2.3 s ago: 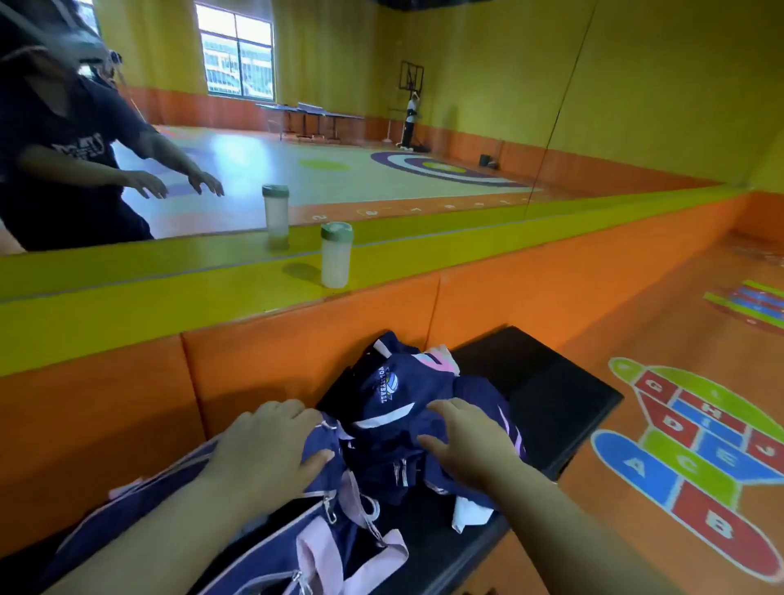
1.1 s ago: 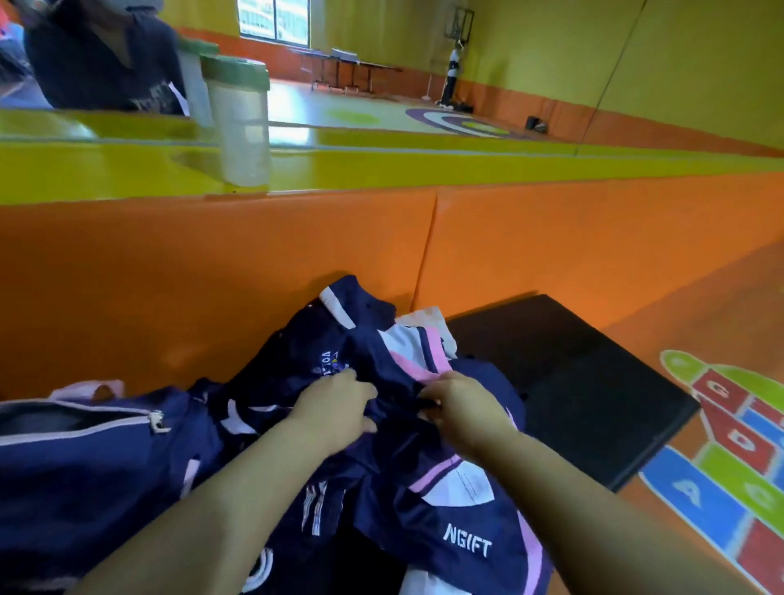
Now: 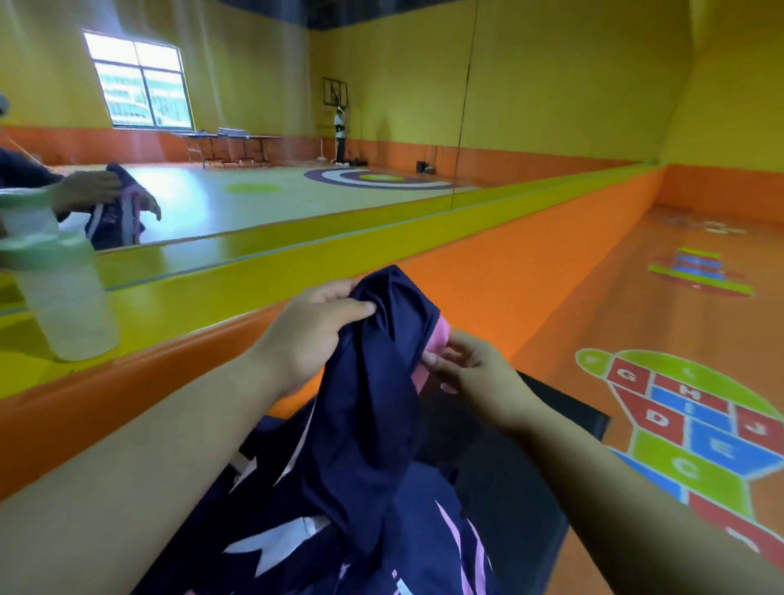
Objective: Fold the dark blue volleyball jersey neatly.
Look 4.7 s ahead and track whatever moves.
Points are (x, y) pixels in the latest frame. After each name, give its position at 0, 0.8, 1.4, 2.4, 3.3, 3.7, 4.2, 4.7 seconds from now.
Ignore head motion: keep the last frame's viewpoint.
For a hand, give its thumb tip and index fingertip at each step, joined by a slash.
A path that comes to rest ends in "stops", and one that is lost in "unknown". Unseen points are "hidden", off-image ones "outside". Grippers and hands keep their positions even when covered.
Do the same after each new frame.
dark blue volleyball jersey: (355, 429) (372, 450) (430, 361) (564, 266) (631, 320) (568, 335) (585, 368) (609, 374)
left hand: (379, 310)/(390, 307) (495, 246)/(526, 253) (502, 205)/(510, 194) (628, 16)/(618, 10) (675, 132)/(660, 154) (627, 165)/(599, 191) (655, 228)/(638, 240) (720, 233)/(728, 240)
right hand: (419, 354)/(411, 352) (520, 365)/(487, 317) (581, 217)/(593, 227) outside outside outside (730, 226)/(740, 248) (726, 238)/(707, 250)

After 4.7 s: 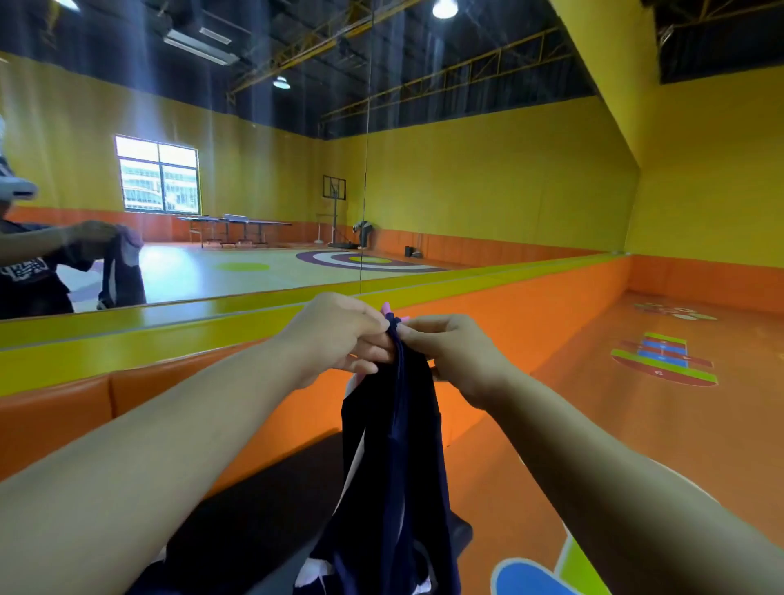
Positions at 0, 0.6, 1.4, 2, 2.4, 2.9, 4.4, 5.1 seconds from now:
dark blue volleyball jersey: (392, 472) (404, 472) (414, 453) (488, 486) (519, 516) (573, 560) outside (444, 281)
left hand: (386, 325)/(393, 332) (401, 336)/(400, 331) (414, 286)/(422, 286) (456, 279)/(453, 283) (526, 350)/(488, 322) (470, 342)/(477, 343) (529, 438)/(516, 423) (347, 160)/(347, 145)
right hand: (396, 330)/(384, 341) (409, 334)/(399, 337) (460, 374)/(469, 378) (551, 356)/(590, 401) (645, 386)/(651, 407) (691, 396)/(731, 441) (783, 537)/outside (536, 213)/(520, 212)

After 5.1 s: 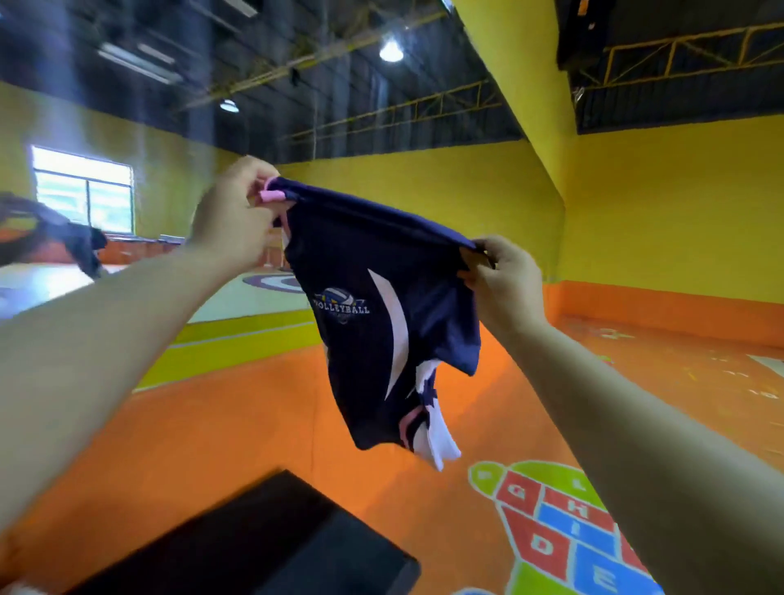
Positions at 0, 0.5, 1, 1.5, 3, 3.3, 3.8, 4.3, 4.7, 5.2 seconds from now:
dark blue volleyball jersey: (382, 319) outside outside outside outside outside outside outside outside outside
left hand: (288, 203)/(286, 190) outside outside outside outside (239, 530)/(247, 506) outside outside outside outside
right hand: (465, 257)/(451, 256) (321, 594)/outside outside outside outside (352, 552)/(335, 546) (325, 577)/(331, 541) (312, 588)/(324, 548) outside outside

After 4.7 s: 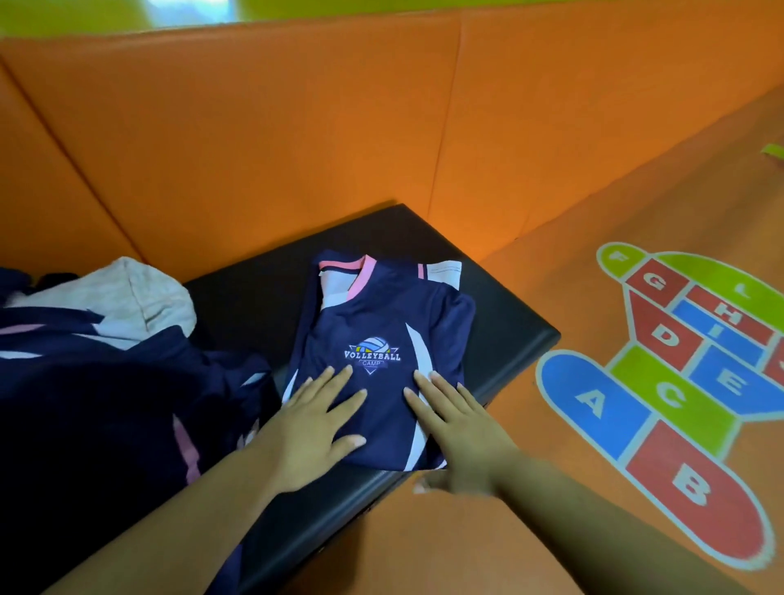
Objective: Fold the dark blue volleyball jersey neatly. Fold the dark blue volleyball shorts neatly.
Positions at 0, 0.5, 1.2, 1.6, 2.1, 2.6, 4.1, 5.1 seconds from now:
dark blue volleyball jersey: (380, 366) (374, 367) (390, 403) (388, 341) (387, 346) (385, 341) (223, 430) (223, 430)
dark blue volleyball shorts: (122, 436) (122, 436) (122, 436) (122, 436) (122, 436) (122, 436) (143, 466) (91, 316)
left hand: (368, 438)/(364, 383) (339, 447)/(357, 400) (313, 399)/(318, 400) (318, 287)/(316, 283) (366, 373)/(353, 322) (337, 360)/(333, 334) outside outside
right hand: (410, 483)/(408, 382) (456, 419)/(436, 402) (501, 386)/(484, 384) (471, 285)/(467, 287) (408, 356)/(411, 313) (403, 342)/(417, 310) (31, 364)/(37, 378) outside

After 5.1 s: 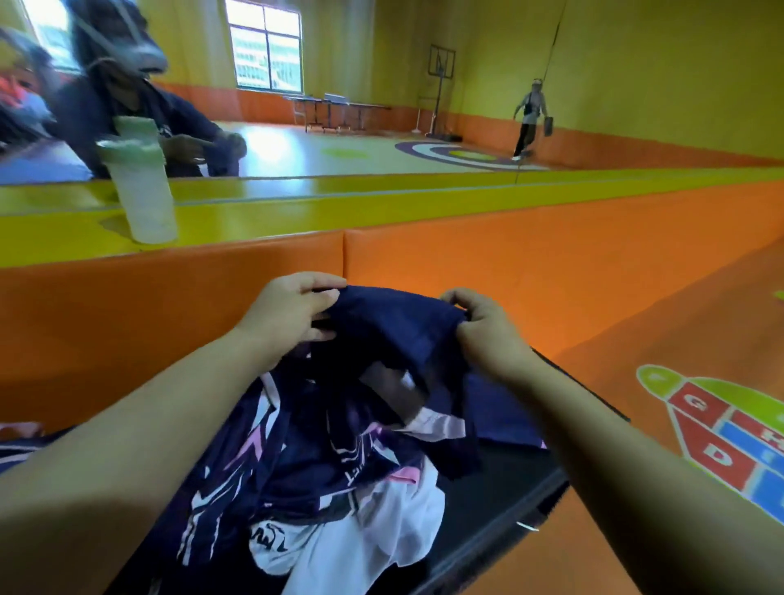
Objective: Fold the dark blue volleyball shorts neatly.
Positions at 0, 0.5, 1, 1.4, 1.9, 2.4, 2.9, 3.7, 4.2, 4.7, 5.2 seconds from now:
dark blue volleyball shorts: (398, 362) (403, 363) (364, 369) (396, 402) (392, 372) (376, 350) (388, 348) (399, 327) (387, 325) (390, 341) (423, 346)
left hand: (339, 293)/(352, 282) (390, 348)/(377, 329) (364, 250)/(375, 242) (380, 288)/(334, 240) (392, 292)/(370, 246) (352, 211)/(348, 205) (353, 220)/(342, 227) (254, 155)/(296, 182) (294, 146)/(250, 184) (294, 195)/(270, 188) (304, 190)/(324, 186)
right hand: (461, 334)/(432, 323) (417, 237)/(401, 220) (370, 390)/(375, 318) (401, 280)/(397, 282) (403, 248)/(401, 235) (403, 328)/(406, 321) (457, 216)/(462, 216) (487, 259)/(517, 230) (525, 203)/(492, 218) (521, 250)/(530, 241) (537, 233)/(532, 226)

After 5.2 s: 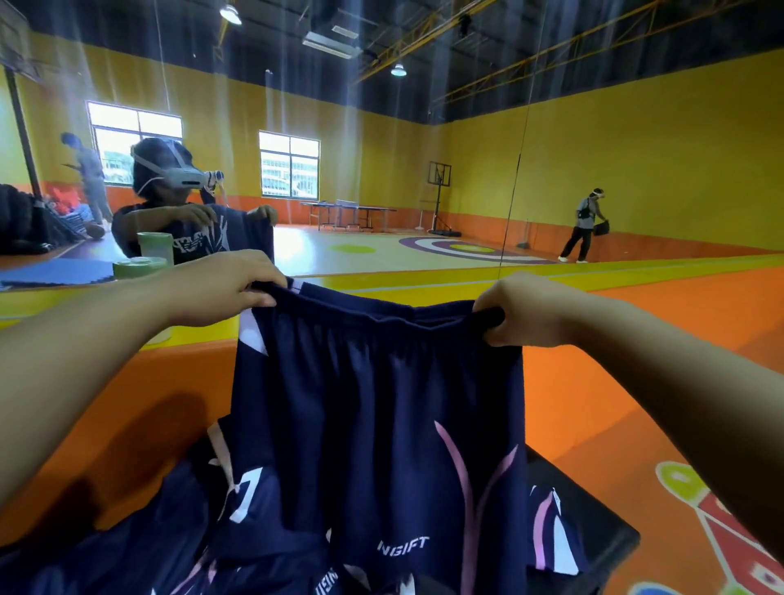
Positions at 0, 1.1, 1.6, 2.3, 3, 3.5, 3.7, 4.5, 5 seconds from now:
dark blue volleyball shorts: (380, 448) (423, 400) (436, 411) (418, 413) (445, 410) (448, 435) (446, 442) (476, 442) (504, 469)
left hand: (274, 302)/(290, 299) (363, 280)/(322, 272) (362, 311)/(324, 298) (335, 287)/(335, 259) (343, 275)/(357, 263) (431, 294)/(459, 290) (434, 300)/(449, 287) (473, 338)/(442, 317) (484, 365)/(482, 344)
right hand: (481, 337)/(478, 330) (564, 274)/(553, 271) (583, 283)/(555, 290) (539, 313)/(528, 290) (560, 287)/(560, 278) (471, 304)/(477, 292) (467, 312)/(476, 305) (535, 333)/(557, 307) (536, 374)/(551, 359)

